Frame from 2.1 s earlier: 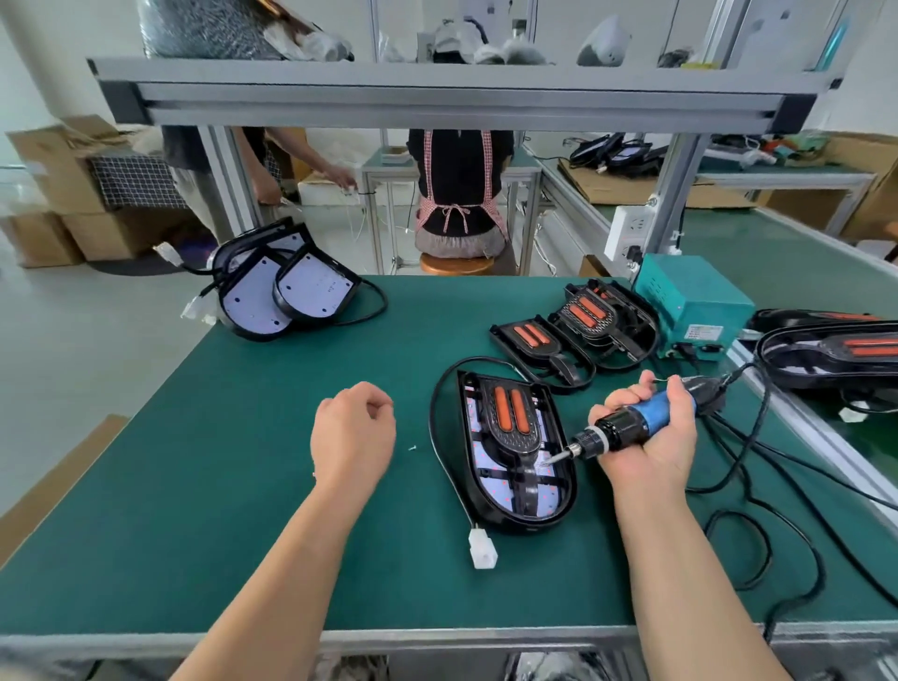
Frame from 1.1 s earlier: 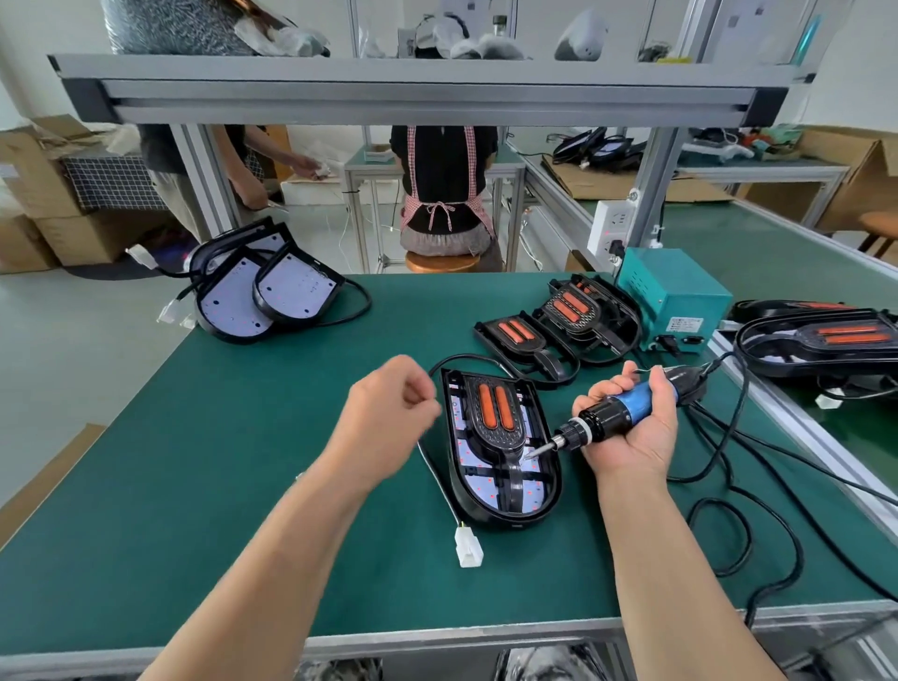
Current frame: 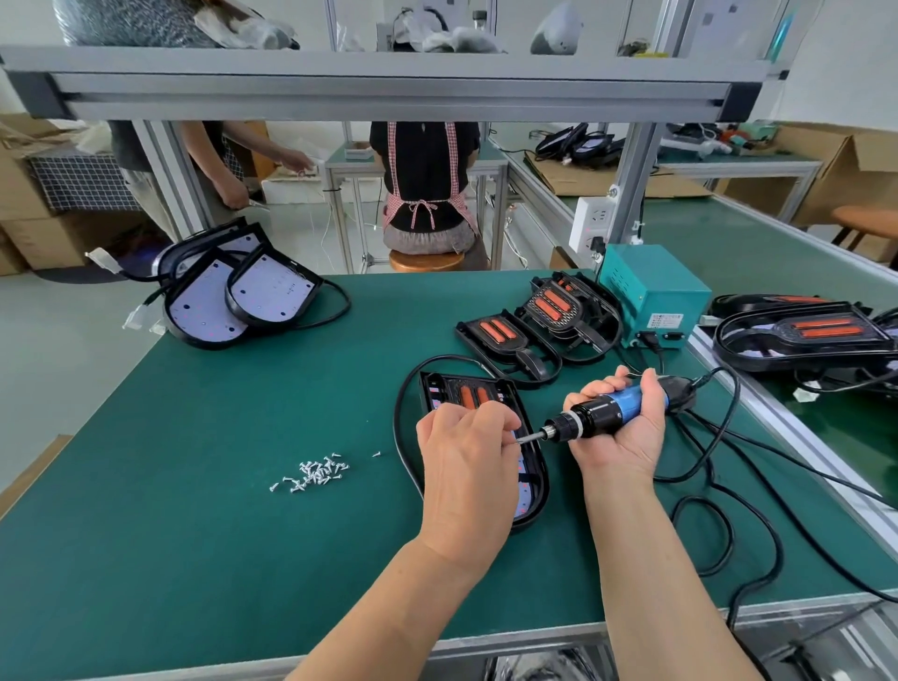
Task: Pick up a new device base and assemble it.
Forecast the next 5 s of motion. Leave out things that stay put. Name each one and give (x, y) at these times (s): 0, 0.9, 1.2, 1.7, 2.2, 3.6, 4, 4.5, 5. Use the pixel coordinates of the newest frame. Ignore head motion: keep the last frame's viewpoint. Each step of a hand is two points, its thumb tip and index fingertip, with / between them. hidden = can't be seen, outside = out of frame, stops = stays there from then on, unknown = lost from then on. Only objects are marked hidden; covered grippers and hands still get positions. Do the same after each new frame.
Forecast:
blue and black electric screwdriver: (615, 409) (618, 408) (618, 408) (617, 408) (611, 406) (650, 370) (601, 323) (587, 325) (573, 325)
black lamp device with orange strips and white plug: (522, 455) (522, 455) (522, 455) (522, 455) (522, 455) (481, 450) stops
small silver screw: hidden hidden hidden hidden hidden (527, 450) (526, 461) (518, 466) (517, 468)
left hand: (496, 445)/(513, 430) (492, 420)/(511, 406) (496, 420)/(513, 406) (493, 426)/(510, 419) (484, 444)/(508, 428) (480, 422)/(445, 398) (480, 419)/(442, 394) stops
right hand: (641, 364)/(620, 371) (645, 365)/(624, 370) (645, 366)/(623, 370) (645, 364)/(620, 369) (634, 360)/(617, 371) (669, 313)/(652, 323) (568, 292)/(580, 302) (549, 296)/(563, 307) (528, 310)/(539, 304)

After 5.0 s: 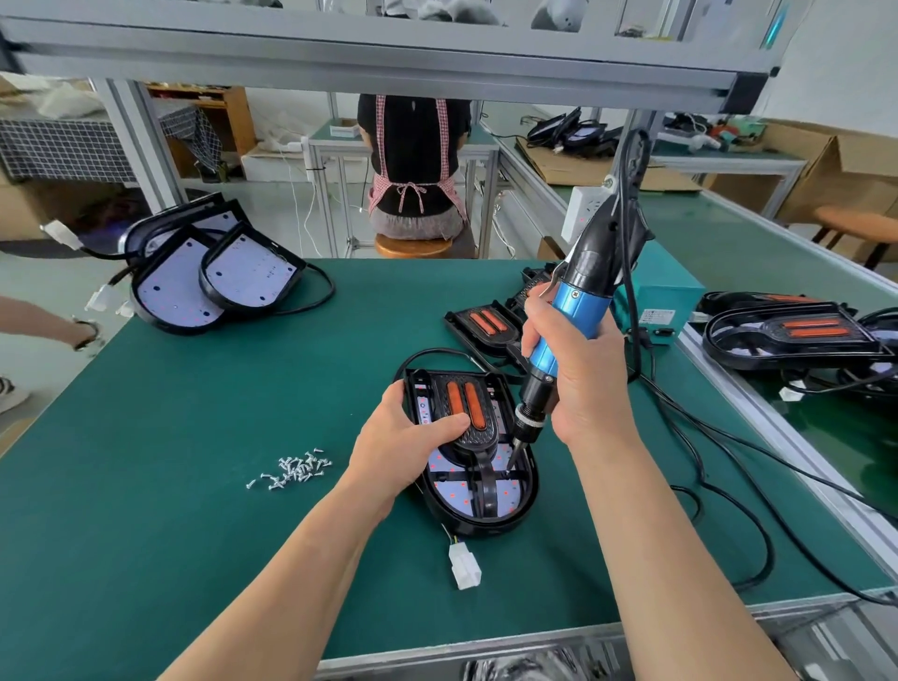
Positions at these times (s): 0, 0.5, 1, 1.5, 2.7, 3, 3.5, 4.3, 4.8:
blue and black electric screwdriver: (571, 322) (561, 326) (585, 334) (637, 314) (588, 402) (588, 401) (607, 400) stops
left hand: (473, 417)/(431, 384) (471, 417)/(428, 382) (471, 418)/(433, 383) (470, 419)/(441, 389) (311, 445)/(313, 444) (314, 418)/(324, 418) (487, 428)/(500, 423) (492, 430)/(503, 424) (485, 412)/(497, 421)
right hand: (525, 304)/(536, 298) (514, 316)/(533, 316) (543, 318)/(544, 303) (620, 262)/(618, 268) (612, 354)/(590, 364) (611, 353)/(590, 363) (643, 358)/(610, 362) (642, 355)/(609, 362) (638, 345)/(614, 365)

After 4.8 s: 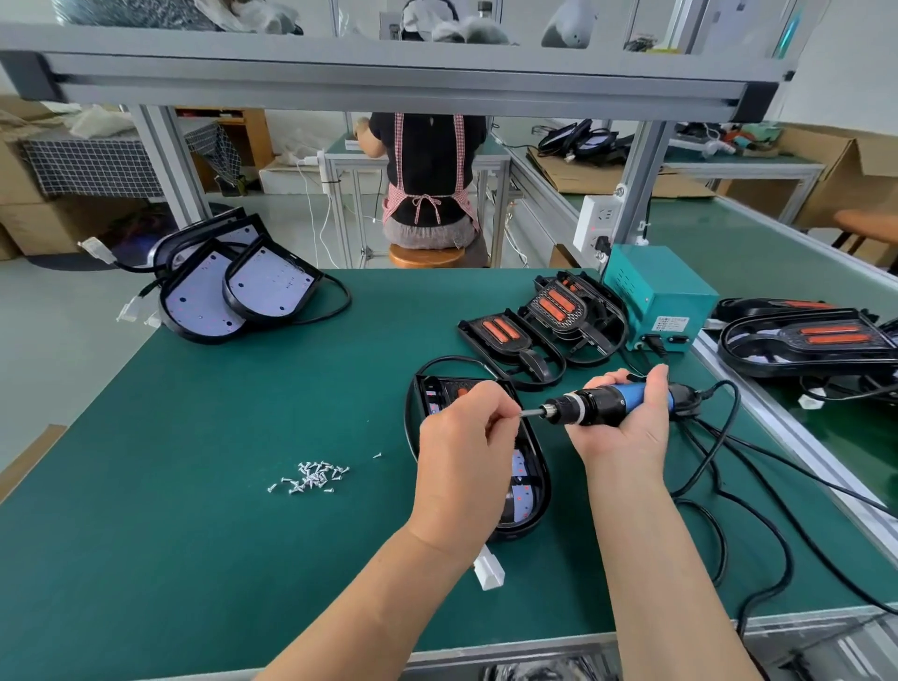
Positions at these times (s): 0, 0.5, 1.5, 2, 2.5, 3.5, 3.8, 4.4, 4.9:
blue and black electric screwdriver: (617, 403) (628, 320) (514, 320) (488, 325) (459, 330) (585, 399) (580, 403) (584, 405) (604, 402)
black lamp device with orange strips and white plug: (521, 456) (487, 452) (484, 456) (484, 460) (480, 464) (485, 451) (496, 453) stops
small silver screw: hidden (485, 435) (449, 473) hidden hidden hidden hidden hidden hidden
left hand: (499, 419)/(511, 427) (438, 376)/(412, 393) (482, 407)/(447, 422) (464, 415)/(434, 429) (441, 423)/(428, 429) (453, 376)/(440, 424) (365, 399)/(380, 393) (386, 431)/(390, 432) (488, 439)/(502, 422)
right hand: (651, 353)/(627, 373) (629, 264)/(619, 280) (473, 289)/(487, 301) (438, 316)/(456, 322) (409, 330)/(412, 320) (611, 352)/(584, 358) (602, 354)/(577, 362) (616, 353)/(585, 359) (643, 359)/(607, 364)

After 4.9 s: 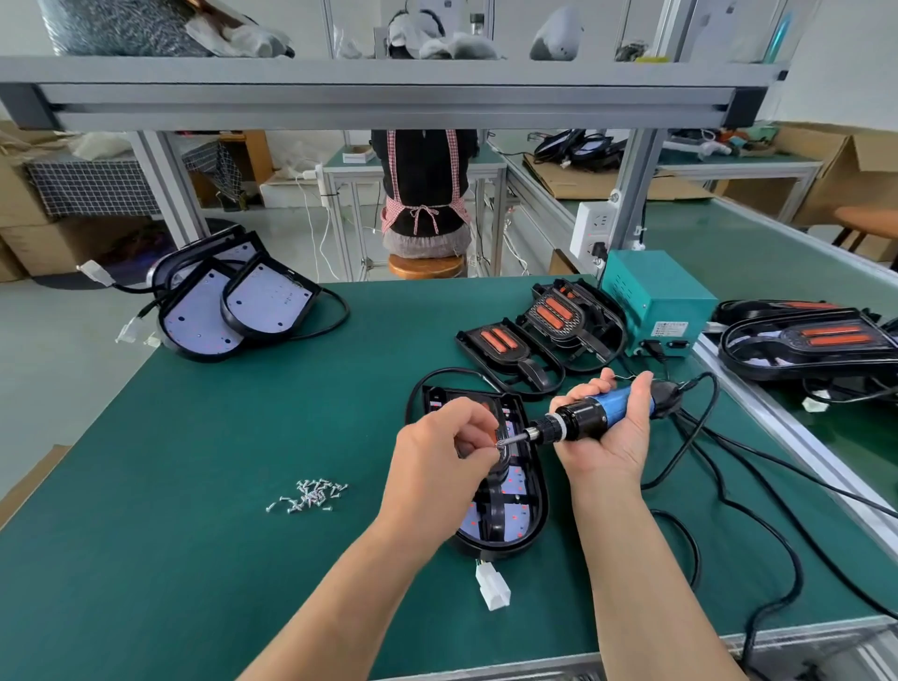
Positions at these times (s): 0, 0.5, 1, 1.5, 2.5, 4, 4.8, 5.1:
blue and black electric screwdriver: (603, 411) (596, 411) (594, 410) (596, 412) (551, 287) (451, 278) (616, 368) (623, 403)
black lamp device with orange strips and white plug: (498, 469) (498, 469) (498, 469) (498, 469) (486, 464) stops
small silver screw: hidden (493, 448) (491, 452) (498, 448) (452, 401) hidden hidden hidden
left hand: (486, 453)/(499, 436) (482, 451)/(496, 434) (468, 454)/(491, 439) (484, 436)/(469, 416) (463, 423)/(444, 404) (459, 424)/(443, 411) (460, 424)/(457, 413) (460, 423)/(455, 409)
right hand: (641, 366)/(606, 372) (636, 367)/(603, 374) (629, 362)/(599, 374) (626, 363)/(601, 376) (539, 243)/(540, 257) (414, 273)/(433, 278) (599, 312)/(598, 339) (589, 377)/(602, 393)

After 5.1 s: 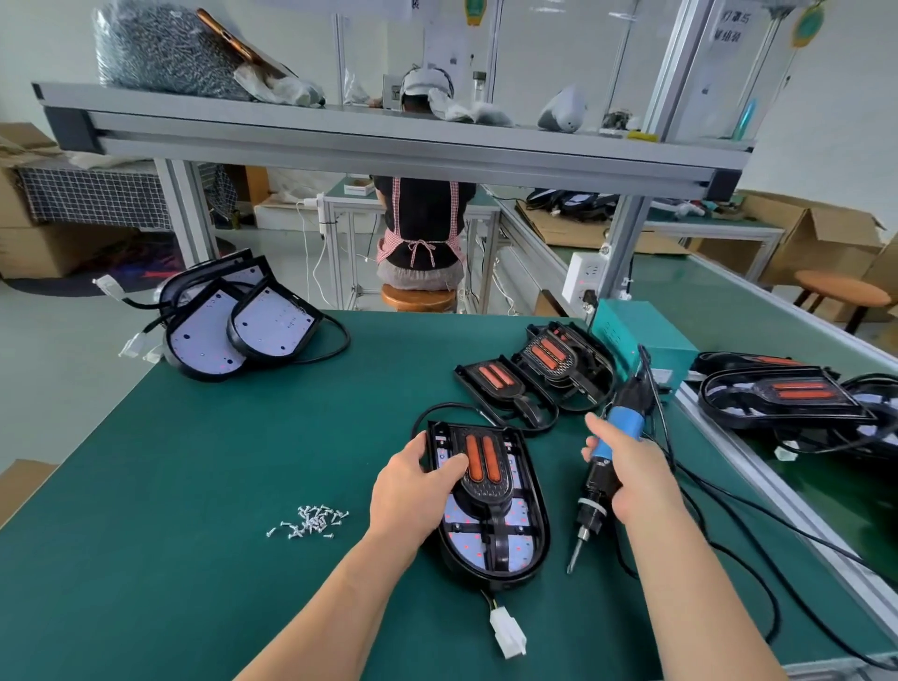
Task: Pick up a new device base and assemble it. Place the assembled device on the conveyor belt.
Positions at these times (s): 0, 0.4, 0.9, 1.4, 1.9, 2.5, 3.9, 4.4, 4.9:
blue and black electric screwdriver: (615, 444) (605, 461) (627, 471) stops
black lamp device with orange strips and white plug: (488, 498) (484, 498) (480, 495) (470, 489) (466, 481) (464, 480) outside outside outside
left hand: (463, 455)/(457, 441) (456, 456)/(453, 464) (433, 454)/(429, 460) (420, 451)/(425, 456) (410, 451)/(408, 435) (409, 443)/(418, 438) (419, 457)/(438, 466) (425, 457)/(437, 467) (426, 456)/(437, 469)
right hand: (583, 416)/(593, 432) (581, 454)/(612, 456) (537, 447)/(554, 427) (484, 467)/(476, 459) (480, 464)/(462, 460) (469, 476)/(460, 455) outside (875, 454)/outside (859, 483)/outside

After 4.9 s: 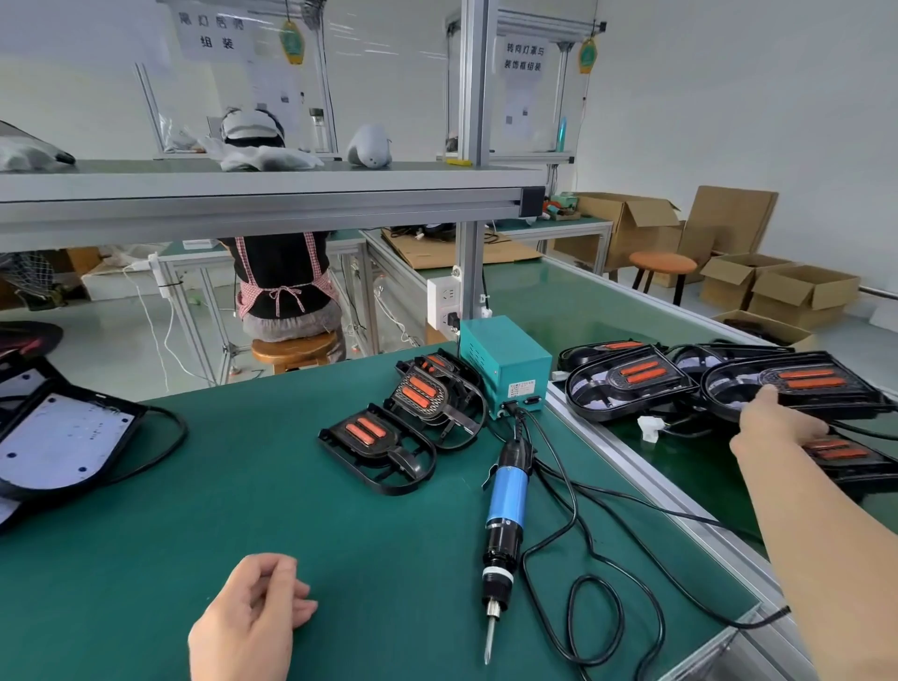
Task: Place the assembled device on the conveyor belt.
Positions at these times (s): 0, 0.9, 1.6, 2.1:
black lamp device with orange strips and white plug: (794, 389) (791, 390) (788, 409) (785, 414)
right hand: (701, 444)/(734, 393) (720, 413)/(754, 411) (704, 431)/(709, 426) (514, 475)/(505, 475)

